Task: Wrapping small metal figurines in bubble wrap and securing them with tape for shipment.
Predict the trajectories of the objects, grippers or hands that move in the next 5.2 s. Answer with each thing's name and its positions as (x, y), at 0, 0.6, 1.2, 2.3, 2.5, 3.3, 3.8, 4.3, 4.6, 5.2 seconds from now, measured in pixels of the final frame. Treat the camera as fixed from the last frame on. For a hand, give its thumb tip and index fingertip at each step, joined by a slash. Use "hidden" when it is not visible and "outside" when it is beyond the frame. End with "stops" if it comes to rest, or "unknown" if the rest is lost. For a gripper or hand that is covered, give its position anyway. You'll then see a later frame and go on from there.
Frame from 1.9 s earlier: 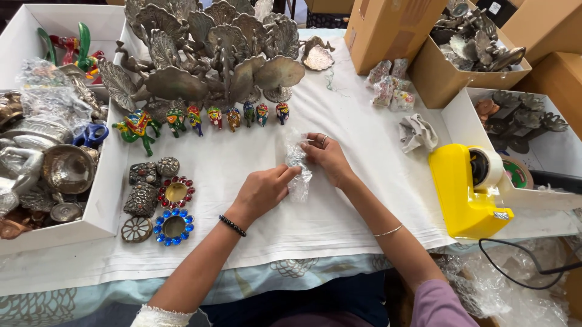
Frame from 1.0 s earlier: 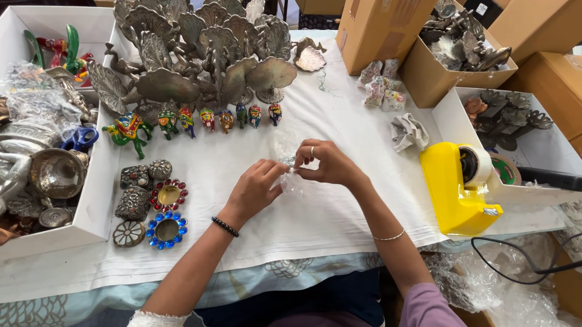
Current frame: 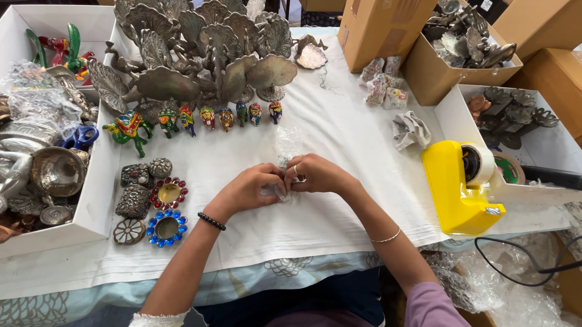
small figurine in bubble wrap: (286, 168) (282, 162) (282, 165) (283, 167) (285, 169) (283, 169) (284, 163) (284, 162) (280, 158) (278, 146)
left hand: (278, 202)/(281, 193) (280, 182)/(282, 178) (287, 190)/(285, 164) (290, 199)/(286, 171) (281, 177)/(288, 172) (284, 184)/(286, 167) (276, 172)/(279, 156) (283, 169)/(275, 148) (284, 170)/(266, 162) (276, 163)/(273, 149)
right hand: (291, 190)/(288, 188) (291, 199)/(296, 183) (293, 175)/(294, 168) (294, 184)/(296, 178) (295, 193)/(296, 186) (295, 188)/(296, 187) (289, 162)/(291, 157) (287, 160)/(299, 156) (288, 160)/(298, 166) (288, 163)/(291, 155)

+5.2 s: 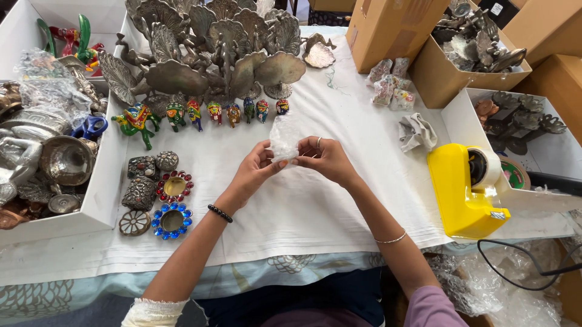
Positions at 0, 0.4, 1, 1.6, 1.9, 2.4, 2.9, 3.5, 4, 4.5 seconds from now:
small figurine in bubble wrap: (285, 143) (276, 144) (277, 141) (276, 141) (277, 141) (273, 142) (272, 139) (275, 140) stops
strip of clear tape: hidden hidden (499, 188) (490, 194) (487, 194) (489, 197) (490, 218) stops
left hand: (283, 160)/(279, 146) (279, 162)/(282, 155) (278, 165)/(280, 158) (277, 164)/(280, 158) (278, 163)/(281, 155) (275, 163)/(276, 158) stops
right hand: (294, 160)/(298, 152) (420, 168)/(422, 163) (508, 191)/(505, 197) (496, 201)/(499, 203) (491, 201)/(498, 201) (500, 208)/(525, 203) (498, 226)/(504, 227) (487, 225)/(509, 224) (492, 221)/(523, 229) (480, 220)/(507, 218)

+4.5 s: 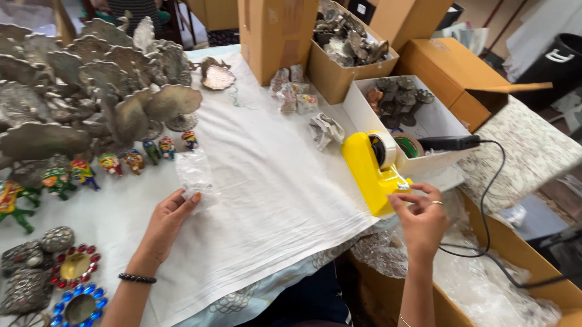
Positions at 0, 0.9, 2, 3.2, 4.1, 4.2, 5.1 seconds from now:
small figurine in bubble wrap: (195, 176) (203, 184) (212, 188) (211, 192) (212, 210) (211, 210) (210, 200)
strip of clear tape: (400, 193) (213, 197) (213, 195) hidden hidden hidden hidden
left hand: (195, 198)/(199, 190) (198, 197)/(197, 197) (205, 211)/(205, 196) (207, 209)/(208, 204) (203, 214)/(206, 198) (202, 213)/(205, 200) (203, 205)/(198, 194)
right hand: (393, 195)/(411, 187) (220, 203)/(225, 187) (213, 199)/(221, 169) (217, 205)/(213, 195) (222, 218)/(213, 211) (223, 217)/(213, 211) (224, 195)/(219, 189)

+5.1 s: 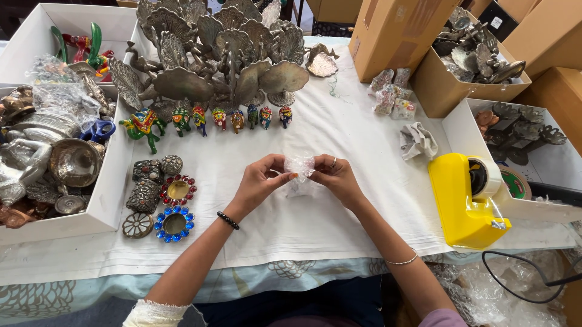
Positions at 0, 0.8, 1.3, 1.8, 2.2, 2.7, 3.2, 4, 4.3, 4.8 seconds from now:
small figurine in bubble wrap: (298, 174) (306, 179) (307, 185) (304, 183) (302, 181) (298, 178) stops
strip of clear tape: hidden hidden hidden hidden hidden hidden hidden (495, 208) (498, 208) (493, 227)
left hand: (293, 175)/(290, 165) (304, 190)/(294, 174) (294, 188)/(294, 182) (297, 193)/(299, 192) (293, 195)/(299, 196) (294, 189)/(297, 185) (299, 187)/(298, 181) (293, 187)/(293, 177) stops
right hand: (310, 174)/(307, 166) (312, 175)/(310, 171) (315, 178)/(310, 178) (312, 180)/(311, 182) (320, 181)/(309, 183) (313, 179)/(312, 173) (522, 203)/(530, 205) (495, 212)/(506, 214) (499, 214)/(514, 206) (500, 228)/(515, 224)

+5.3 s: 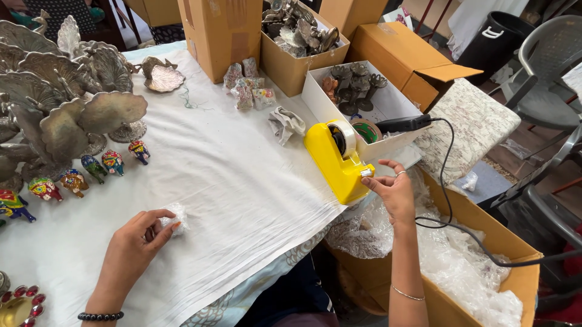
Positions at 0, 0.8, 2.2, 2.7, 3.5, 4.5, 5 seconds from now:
strip of clear tape: (368, 178) (201, 198) (184, 200) (186, 202) (184, 197) hidden hidden
left hand: (175, 228)/(172, 217) (182, 229)/(178, 210) (182, 226)/(174, 210) (184, 225)/(173, 209) (182, 223)/(177, 216) (191, 238)/(180, 206) (183, 231)/(184, 207)
right hand: (363, 179)/(379, 161) (238, 175)/(220, 175) (192, 151)/(184, 184) (185, 150)/(189, 185) (207, 176)/(201, 162) (196, 185)/(180, 182) (340, 147)/(344, 143)

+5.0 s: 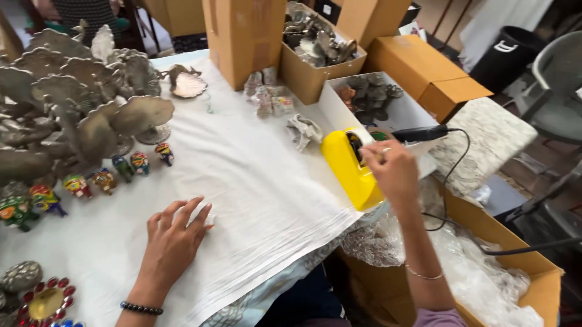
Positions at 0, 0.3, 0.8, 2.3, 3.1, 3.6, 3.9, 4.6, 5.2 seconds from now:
strip of clear tape: hidden (381, 161) (377, 164) (386, 183) (284, 191) (211, 197) (207, 198) (208, 197) hidden
left hand: (208, 230)/(209, 206) (211, 230)/(210, 206) (209, 227)/(207, 206) (201, 226)/(202, 205) (201, 222)/(198, 199) (203, 224)/(200, 210) (200, 224)/(196, 211) (203, 224)/(197, 211) (204, 226)/(207, 213)
right hand: (361, 153)/(364, 149) (385, 163)/(392, 168) (379, 168)/(385, 164) (393, 187)/(400, 179) (400, 185)/(412, 175) (225, 171)/(207, 185) (225, 168)/(206, 183) (225, 166)/(208, 183) (231, 160)/(216, 164)

